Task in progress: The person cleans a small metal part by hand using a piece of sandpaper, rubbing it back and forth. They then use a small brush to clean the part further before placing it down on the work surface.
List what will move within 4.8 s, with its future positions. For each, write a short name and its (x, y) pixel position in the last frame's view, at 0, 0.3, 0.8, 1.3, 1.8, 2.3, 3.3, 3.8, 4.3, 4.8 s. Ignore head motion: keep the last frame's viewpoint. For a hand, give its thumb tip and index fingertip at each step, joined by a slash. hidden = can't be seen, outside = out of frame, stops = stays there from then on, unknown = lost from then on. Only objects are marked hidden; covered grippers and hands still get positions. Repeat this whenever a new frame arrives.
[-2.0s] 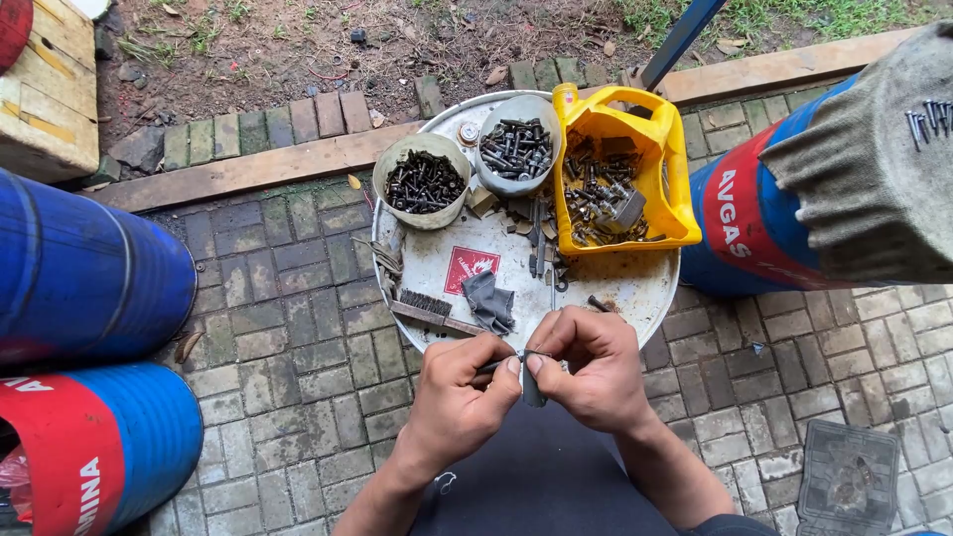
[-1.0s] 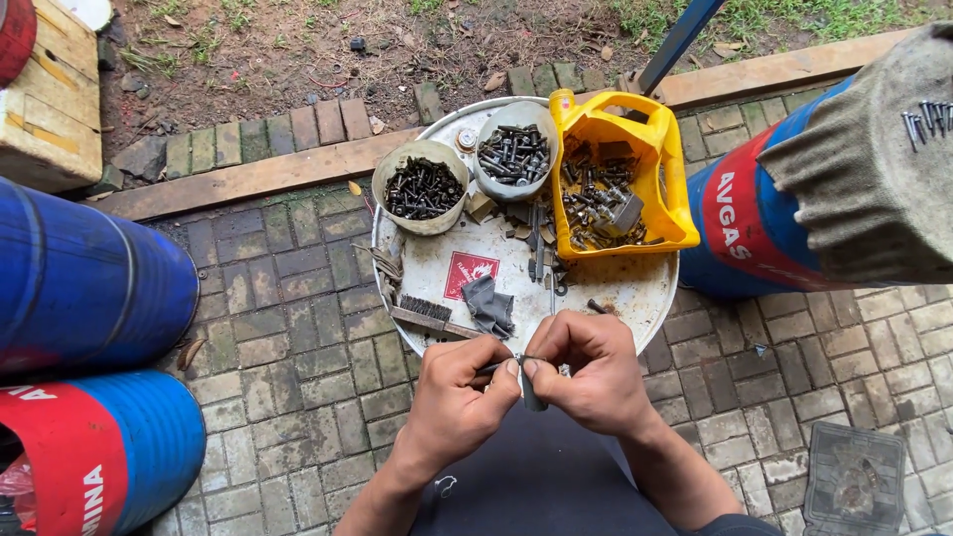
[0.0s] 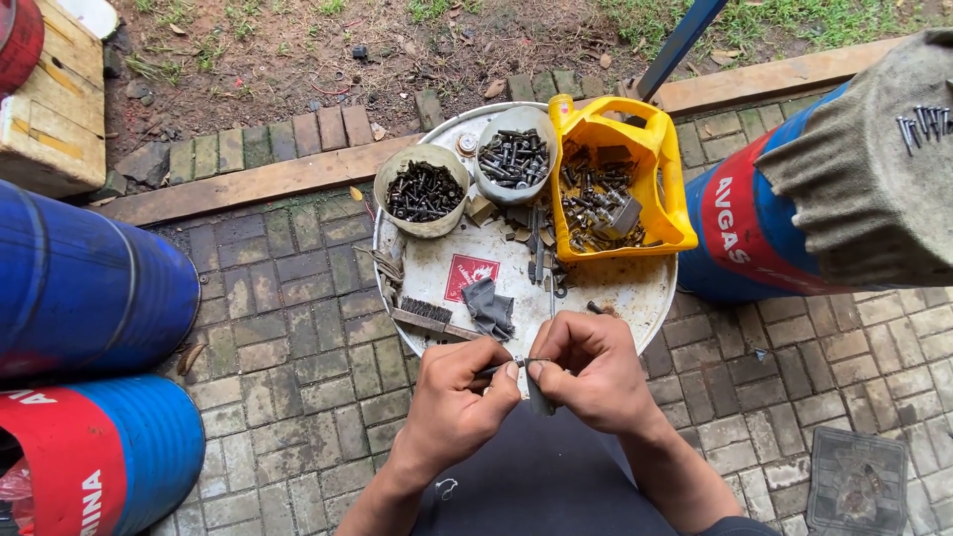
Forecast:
small dark metal bolt: (499, 369) (497, 366) (494, 363) (497, 356) (495, 345) (496, 318) (500, 319) stops
small folded piece of dark sandpaper: (539, 389) (530, 384) (527, 371) (525, 368) (525, 355) (526, 323) (532, 333) (532, 336) stops
left hand: (516, 366)/(501, 386) (516, 362)/(501, 381) (511, 361)/(498, 384) (512, 357)/(501, 379) (511, 344)/(503, 367) (517, 318)/(516, 340) (514, 317)/(517, 337) (516, 315)/(508, 339) stops
right hand: (525, 365)/(548, 374) (523, 361)/(540, 367) (521, 355)/(535, 359) (521, 356)/(532, 358) (520, 342)/(531, 344) (523, 307)/(524, 305) (527, 314)/(528, 316) (525, 316)/(537, 326) stops

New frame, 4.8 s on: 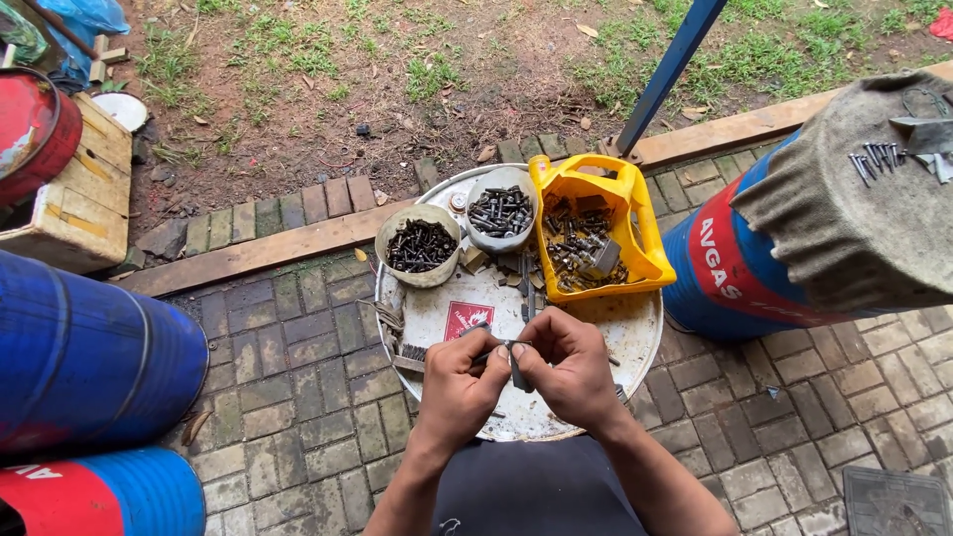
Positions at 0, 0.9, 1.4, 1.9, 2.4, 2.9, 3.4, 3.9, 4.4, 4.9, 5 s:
small folded piece of dark sandpaper: (518, 368) (516, 351) (516, 346) (518, 351) (518, 352) (514, 352) (516, 353) (519, 360) stops

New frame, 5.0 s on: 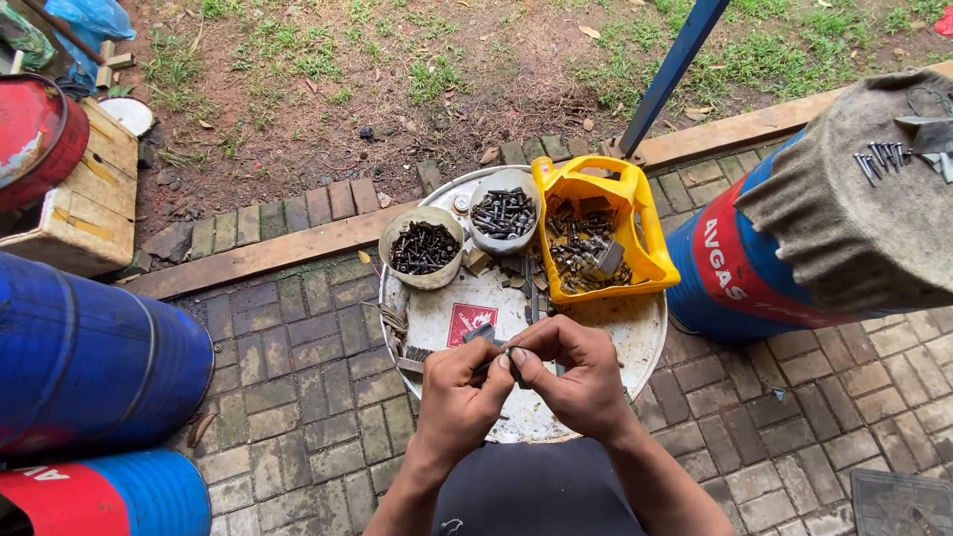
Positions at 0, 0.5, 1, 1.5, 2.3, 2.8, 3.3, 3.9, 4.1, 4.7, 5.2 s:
small folded piece of dark sandpaper: (518, 368) (519, 369) (520, 372) (523, 367) (525, 379) (524, 372) (527, 378) (534, 375) (531, 378) (543, 371) (537, 373)
right hand: (514, 356)/(518, 354) (515, 353)/(520, 354) (518, 357)/(526, 358) (523, 354)/(524, 356) (516, 362)/(526, 370) (518, 356)/(527, 360) (517, 364)/(532, 369) (531, 361)/(538, 362) (526, 362)/(537, 362) (541, 354)/(559, 359) (533, 356)/(554, 360)

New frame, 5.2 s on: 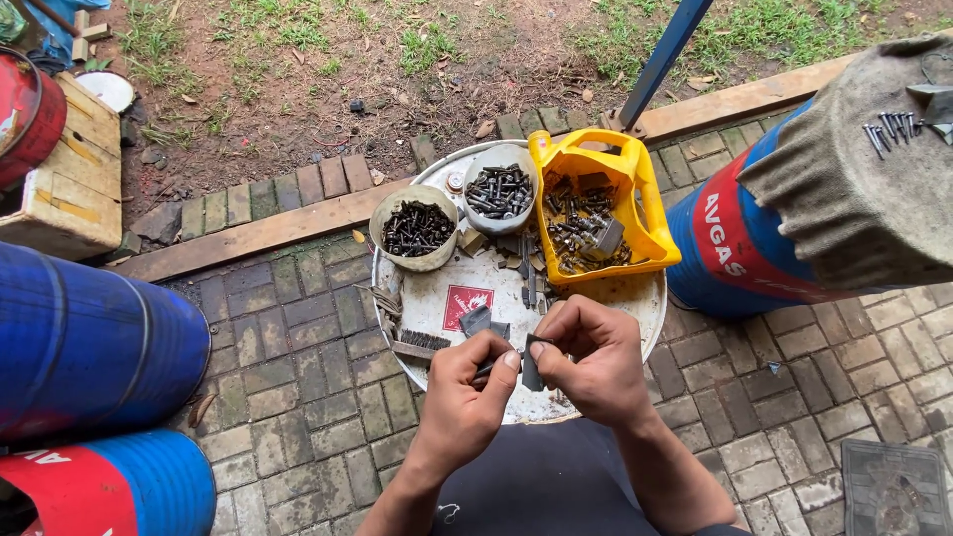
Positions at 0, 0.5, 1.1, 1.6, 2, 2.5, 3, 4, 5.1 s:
small dark metal bolt: (497, 363) (497, 365) (495, 370) (498, 375) (500, 376) (500, 378) stops
small folded piece of dark sandpaper: (533, 363) (531, 375) (535, 371) (537, 383) (538, 382) (537, 385) stops
left hand: (517, 356)/(512, 378) (515, 357)/(508, 383) (512, 360)/(507, 383) (516, 369)/(510, 387) (521, 370)/(514, 387) stops
right hand: (530, 345)/(551, 350) (529, 360)/(547, 361) (533, 357)/(549, 358) (533, 364)/(547, 366) (531, 363)/(545, 365) (529, 368)/(547, 369) (531, 370)/(550, 371) (533, 371)/(558, 372) (527, 376)/(561, 377)

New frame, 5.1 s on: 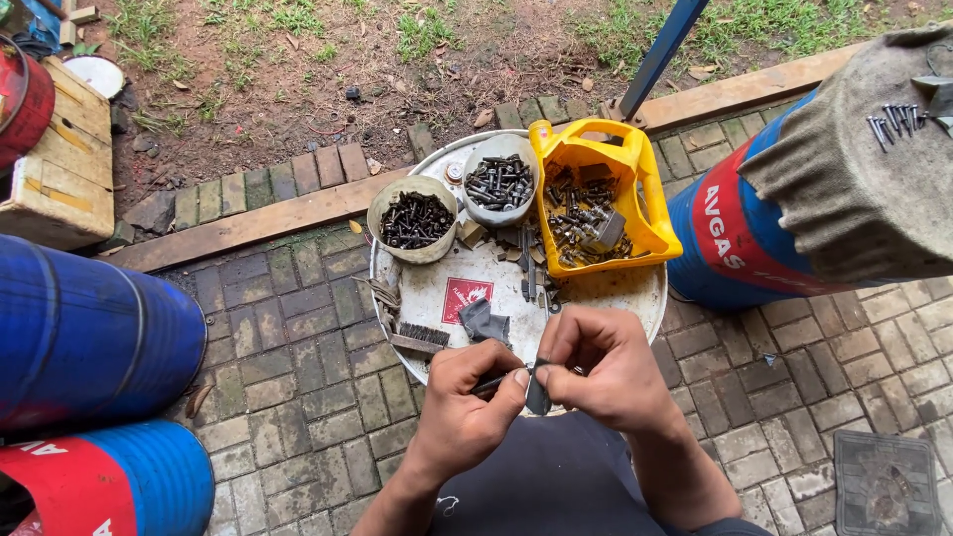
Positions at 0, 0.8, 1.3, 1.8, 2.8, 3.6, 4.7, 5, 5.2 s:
small folded piece of dark sandpaper: (538, 387) (539, 390) (559, 381) (542, 391) stops
right hand: (530, 372)/(563, 373) (533, 376)/(563, 375) (551, 366)/(582, 367) (535, 374)/(548, 369) stops

